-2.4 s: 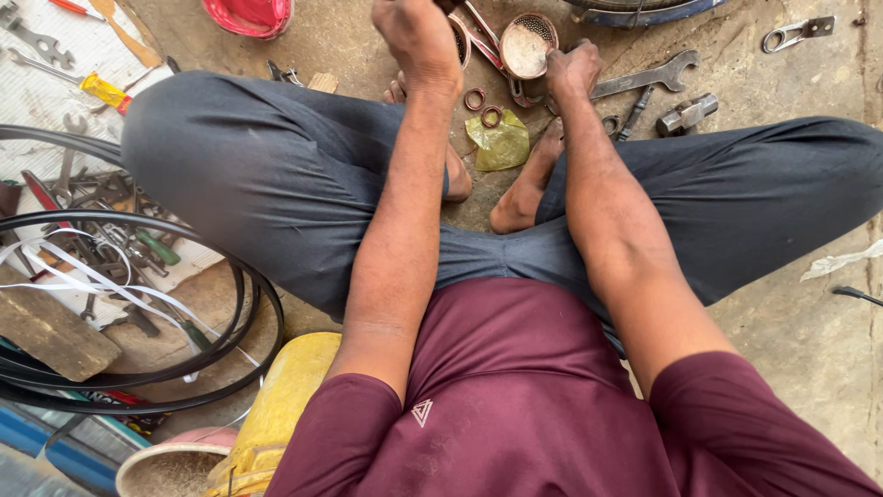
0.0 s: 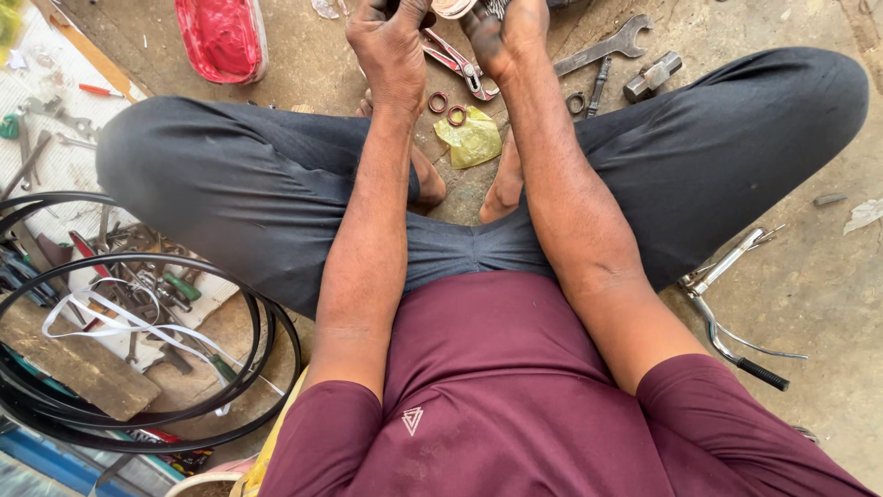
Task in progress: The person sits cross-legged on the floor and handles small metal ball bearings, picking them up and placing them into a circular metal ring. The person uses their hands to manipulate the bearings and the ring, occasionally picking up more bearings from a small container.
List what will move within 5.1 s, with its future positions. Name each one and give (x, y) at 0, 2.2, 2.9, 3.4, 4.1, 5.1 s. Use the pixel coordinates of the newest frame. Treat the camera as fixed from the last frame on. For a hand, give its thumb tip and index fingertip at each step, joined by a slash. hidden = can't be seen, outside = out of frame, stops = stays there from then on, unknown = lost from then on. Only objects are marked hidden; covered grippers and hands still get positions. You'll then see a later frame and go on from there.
greased metal bearing ring: (437, 104) hidden hidden outside outside outside
handful of small steel ball bearings: (495, 8) hidden outside outside outside outside
shallow round container lid: (453, 6) (353, 3) stops
left hand: outside (470, 107)/(461, 89) (489, 47)/(482, 53) outside outside outside

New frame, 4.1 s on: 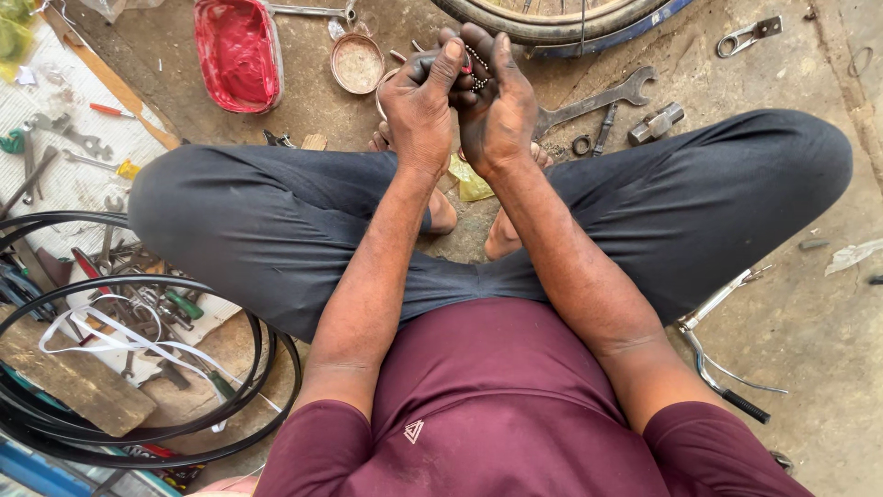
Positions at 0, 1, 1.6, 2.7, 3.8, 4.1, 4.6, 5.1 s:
greased metal bearing ring: (464, 62) (473, 59) (448, 46) (460, 52) (460, 56) (463, 57) (468, 58) (432, 45)
handful of small steel ball bearings: (479, 75) (494, 69) (482, 65) (486, 68) (483, 72) (483, 69) (485, 63) (486, 57)
left hand: (451, 50)/(462, 60) (473, 76)/(472, 63) (430, 52)/(444, 44) (445, 53)/(460, 48) (444, 55)/(458, 51) (450, 56)/(464, 56) (461, 61)/(472, 63) (413, 56)/(430, 48)
right hand: (512, 43)/(469, 30) (509, 25)/(478, 16) (518, 27)/(477, 14) (522, 32)/(475, 20) (523, 27)/(467, 19) (533, 26)/(463, 15) (521, 30)/(459, 21) (511, 25)/(481, 13)

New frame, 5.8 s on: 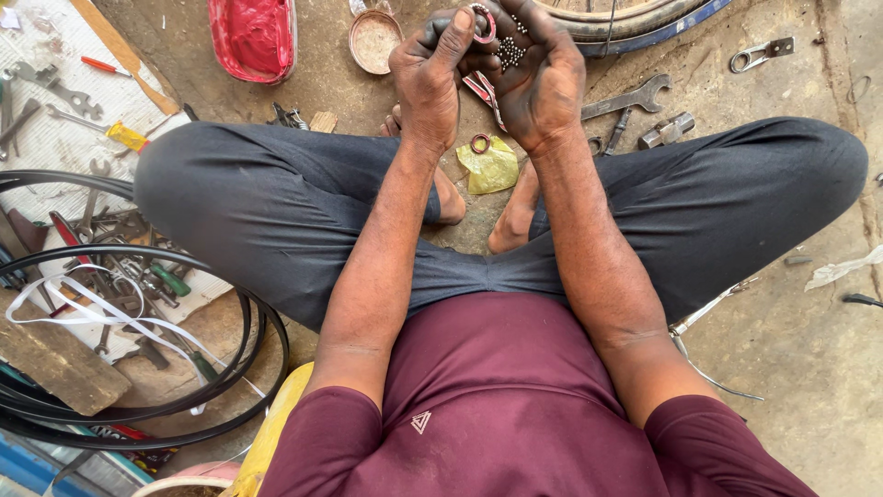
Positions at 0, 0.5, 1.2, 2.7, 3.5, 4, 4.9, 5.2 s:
greased metal bearing ring: (480, 23) (463, 18) (438, 9) (495, 39) (495, 39) (479, 32) (488, 34) (497, 38)
handful of small steel ball bearings: (509, 52) (481, 68) (471, 66) (507, 52) (525, 46) (503, 47) (503, 50) (511, 55)
left hand: (460, 20)/(475, 21) (395, 2)/(418, 6) (410, 10)/(430, 15) (488, 38)/(493, 39) (475, 48)/(490, 42) (467, 25)/(482, 31) (482, 35)/(488, 36) (488, 41)/(495, 43)
right hand: (550, 13)/outside (494, 45)/(472, 15) (507, 26)/(466, 15) (544, 27)/(495, 7) (546, 17)/(529, 2) (560, 11)/outside (536, 25)/(492, 6) (549, 16)/(501, 1)

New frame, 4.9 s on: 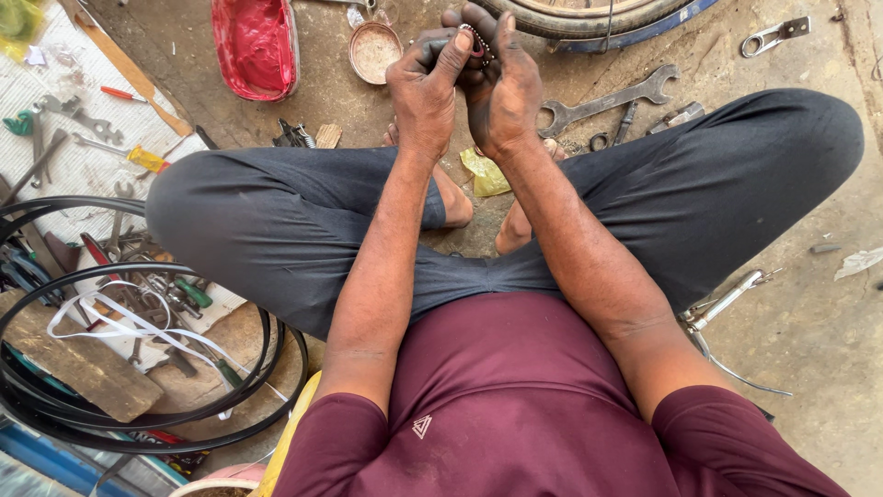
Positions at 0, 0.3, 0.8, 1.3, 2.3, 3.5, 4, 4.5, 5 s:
greased metal bearing ring: (470, 41) (478, 45) (454, 35) (456, 34) (461, 38) (474, 50) (463, 45) (466, 46) (475, 53)
left hand: (463, 43)/(470, 43) (469, 49)/(477, 49) (429, 39)/(449, 35) (437, 30)/(456, 38) (446, 36)/(461, 36) (465, 59)/(469, 50) (451, 41)/(463, 44) (456, 41)/(466, 45) (467, 52)/(472, 52)
right hand: (517, 28)/(473, 13) (529, 18)/(481, 8) (518, 14)/outside outside (526, 17)/(479, 3) (518, 25)/(486, 17) (531, 25)/(484, 17) (526, 30)/(474, 18) (521, 35)/(473, 20)

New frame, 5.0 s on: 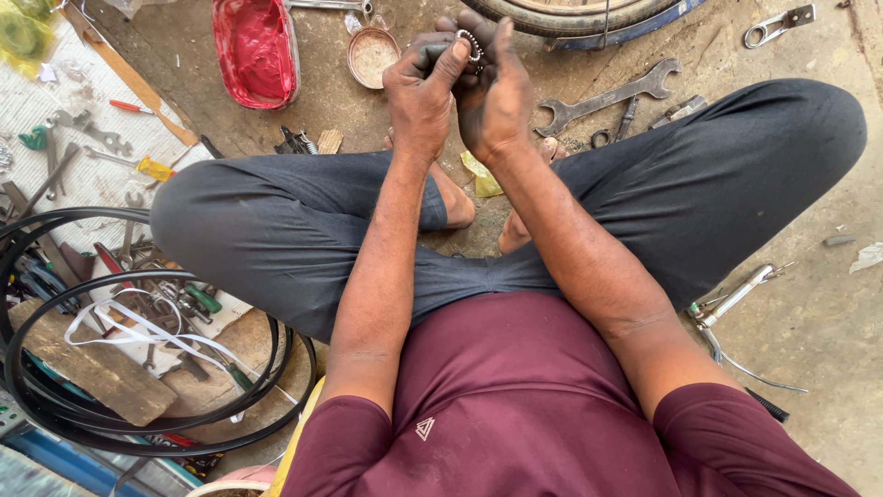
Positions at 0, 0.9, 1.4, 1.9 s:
greased metal bearing ring: (468, 51) (443, 55) (446, 52) hidden
left hand: (459, 50)/(465, 50) (411, 42)/(431, 42) (422, 45)/(436, 59) (511, 93)/(500, 108)
right hand: (514, 31)/(465, 17) (481, 41)/(468, 13) unknown

